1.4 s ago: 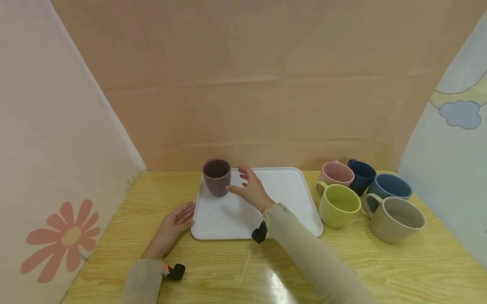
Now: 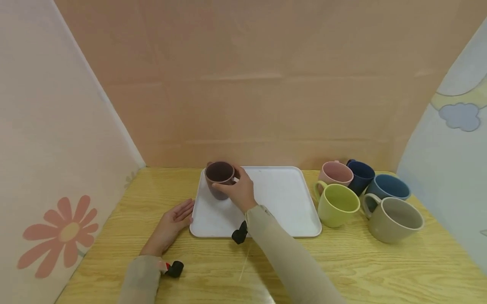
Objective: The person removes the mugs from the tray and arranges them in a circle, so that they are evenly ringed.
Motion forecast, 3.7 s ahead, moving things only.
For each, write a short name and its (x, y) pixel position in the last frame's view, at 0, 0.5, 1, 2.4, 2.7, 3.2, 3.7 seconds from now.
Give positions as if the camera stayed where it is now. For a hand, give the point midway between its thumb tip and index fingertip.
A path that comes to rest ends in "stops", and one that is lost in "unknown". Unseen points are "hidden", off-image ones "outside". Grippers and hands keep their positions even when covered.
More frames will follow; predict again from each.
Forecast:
mauve-brown mug: (220, 180) (225, 190) (234, 201) (346, 222) (372, 227) (391, 236) hidden
right hand: (223, 175) (229, 186) (238, 199) (366, 218) (394, 226) (413, 236) unknown

